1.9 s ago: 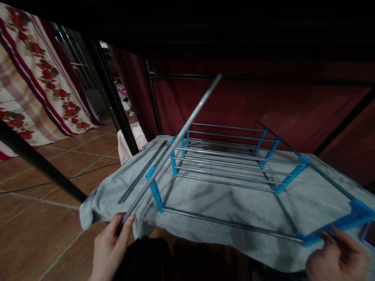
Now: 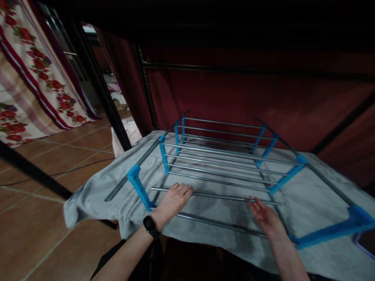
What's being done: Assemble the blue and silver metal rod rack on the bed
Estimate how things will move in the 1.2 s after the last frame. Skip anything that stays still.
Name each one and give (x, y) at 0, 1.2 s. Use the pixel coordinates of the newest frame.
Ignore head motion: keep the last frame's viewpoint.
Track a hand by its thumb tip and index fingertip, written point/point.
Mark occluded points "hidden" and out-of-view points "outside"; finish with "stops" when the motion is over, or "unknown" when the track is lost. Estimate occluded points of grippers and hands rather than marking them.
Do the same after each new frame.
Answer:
silver metal rod: (216, 197) (232, 193)
left hand: (185, 195)/(193, 191) (209, 195)/(212, 189)
right hand: (254, 200)/(257, 199) (299, 198)/(289, 199)

